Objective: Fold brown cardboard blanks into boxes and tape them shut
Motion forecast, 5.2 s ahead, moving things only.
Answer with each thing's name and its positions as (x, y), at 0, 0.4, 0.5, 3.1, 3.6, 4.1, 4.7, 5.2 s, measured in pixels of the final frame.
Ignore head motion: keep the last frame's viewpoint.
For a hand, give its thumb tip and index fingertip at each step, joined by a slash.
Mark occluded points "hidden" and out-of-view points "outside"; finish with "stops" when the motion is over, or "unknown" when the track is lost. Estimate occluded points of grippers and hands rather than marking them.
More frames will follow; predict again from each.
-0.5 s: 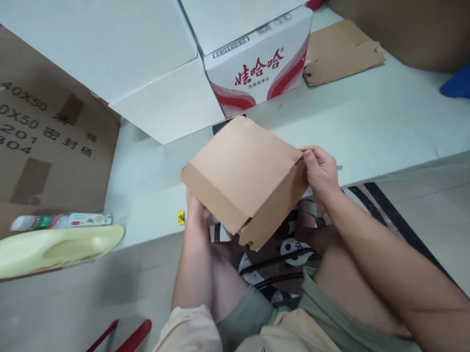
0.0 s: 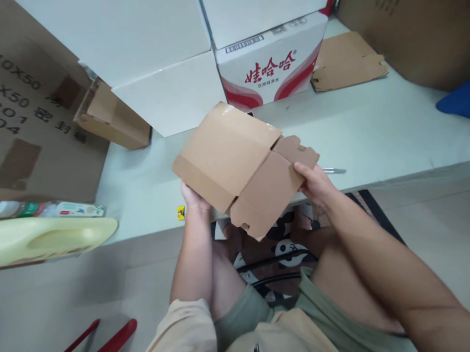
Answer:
brown cardboard box: (244, 168) (322, 112) (396, 96) (351, 64) stops
brown cardboard box: (114, 115) (114, 115) (114, 115) (198, 169) (191, 182) (218, 166) (235, 177) (234, 176)
white utility knife: (330, 170) (330, 170) (330, 170) (283, 140) (310, 170) (290, 175) (303, 182) (302, 183)
left hand: (187, 169)/(199, 168) (175, 174)/(189, 174) (175, 174)/(188, 174) (123, 194)/(133, 193) (164, 172)/(171, 164) (182, 174)/(182, 175) (198, 177)/(183, 161) (199, 177)/(202, 165)
right hand: (293, 162)/(292, 165) (348, 150)/(349, 160) (430, 132)/(462, 136) (240, 161)/(233, 147) (264, 167)/(268, 150) (267, 163)/(271, 148) (276, 180)/(267, 171) (275, 180)/(265, 176)

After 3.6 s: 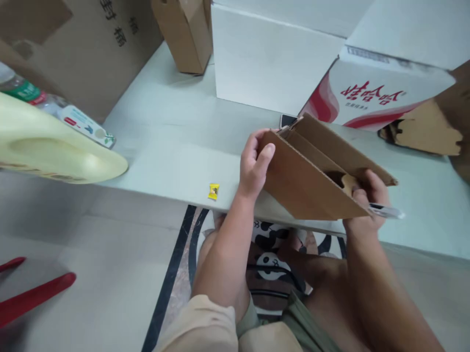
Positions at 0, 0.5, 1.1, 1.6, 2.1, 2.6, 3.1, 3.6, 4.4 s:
brown cardboard box: (323, 171) (370, 169) (352, 187) (365, 188) (358, 191) (367, 191) (288, 161) (341, 150) (384, 156)
white utility knife: (383, 210) (452, 200) outside outside outside outside (395, 202) (444, 220) outside
left hand: (273, 140)/(275, 134) (281, 151)/(266, 151) (279, 162)/(270, 137) (284, 164)/(290, 152) (291, 169)/(284, 153) (291, 169)/(292, 160) (235, 142)/(244, 139) (253, 141)/(264, 152) (295, 177)/(289, 168)
right hand: (354, 187)/(359, 171) (362, 185)/(381, 173) (369, 207)/(371, 195) (370, 208)/(363, 198) (370, 207)/(364, 195) (367, 207)/(357, 197) (337, 194)/(334, 187) (332, 199)/(344, 173) (370, 206)/(383, 178)

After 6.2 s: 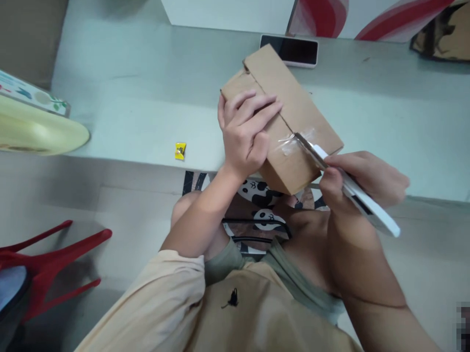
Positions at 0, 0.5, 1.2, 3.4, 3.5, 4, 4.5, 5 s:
brown cardboard box: (283, 119) (278, 114) (273, 116) (277, 99) (276, 99) (282, 114) (254, 113) (266, 109)
white utility knife: (375, 182) (346, 175) (404, 189) hidden hidden hidden hidden hidden
left hand: (273, 120)/(277, 110) (275, 122)/(278, 109) (265, 132)/(261, 88) (241, 109)/(236, 90) (247, 114)/(234, 88) (226, 102)/(224, 103) (199, 101)/(206, 112) (183, 67)/(214, 83)

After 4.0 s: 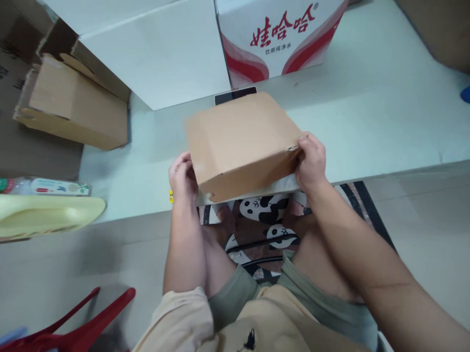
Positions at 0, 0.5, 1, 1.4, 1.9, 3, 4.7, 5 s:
brown cardboard box: (244, 145) (222, 151) (229, 146) (251, 141) outside hidden (361, 7) (361, 7)
brown cardboard box: (75, 106) (75, 106) (75, 106) (75, 106) (75, 106) (75, 106) (248, 144) (233, 147)
white utility knife: hidden hidden hidden hidden (276, 158) (142, 136) hidden (304, 166)
left hand: (192, 155)/(194, 155) (178, 157)/(186, 162) (153, 149)/(181, 146) (168, 148)/(183, 145) (180, 143)/(193, 150) (131, 167)/(131, 173) (149, 149)/(161, 138) (160, 145)/(179, 151)
right hand: (297, 136)/(292, 148) (294, 139)/(290, 145) (282, 148)/(285, 158) (285, 159)/(289, 162) (433, 74)/(445, 83) (164, 146)/(166, 144) unknown

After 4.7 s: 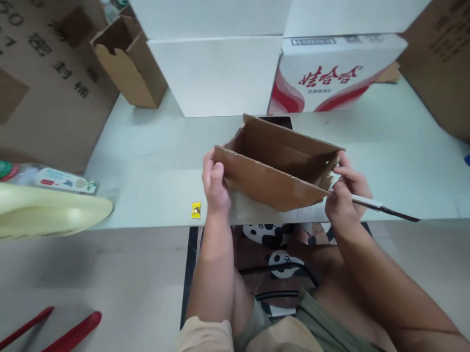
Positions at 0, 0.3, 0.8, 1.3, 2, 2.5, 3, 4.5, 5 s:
brown cardboard box: (278, 166) (263, 166) (250, 169) (263, 172) (268, 175) (265, 175) (249, 147) (264, 174) (262, 172)
white utility knife: hidden (387, 208) (374, 205) (370, 210) (388, 212) (411, 203) (371, 206) (380, 212) (374, 179)
left hand: (218, 162)/(222, 150) (234, 160)/(237, 166) (218, 172)/(226, 189) (243, 168)/(237, 166) (247, 167)/(245, 154) (245, 164)/(242, 155) (218, 160)/(223, 156) (293, 203)/(298, 184) (297, 197)/(293, 185)

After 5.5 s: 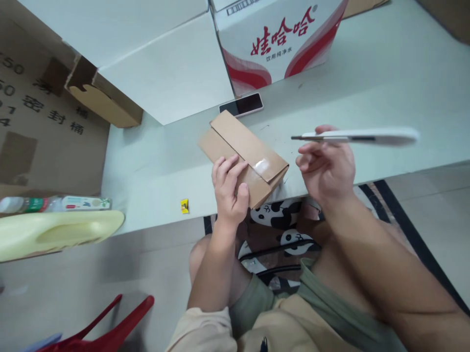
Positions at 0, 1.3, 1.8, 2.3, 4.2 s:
brown cardboard box: (245, 156) (245, 157) (239, 161) hidden (230, 181)
white utility knife: (356, 137) (334, 224) (311, 151) (300, 154) (290, 139)
left hand: (245, 183)/(248, 165) (244, 184)/(246, 165) (232, 187)/(230, 168) unknown
right hand: (322, 141)/(314, 133) (299, 200)/(285, 203) (296, 158)/(299, 138) (294, 165)/(292, 147) (294, 146)/(296, 158)

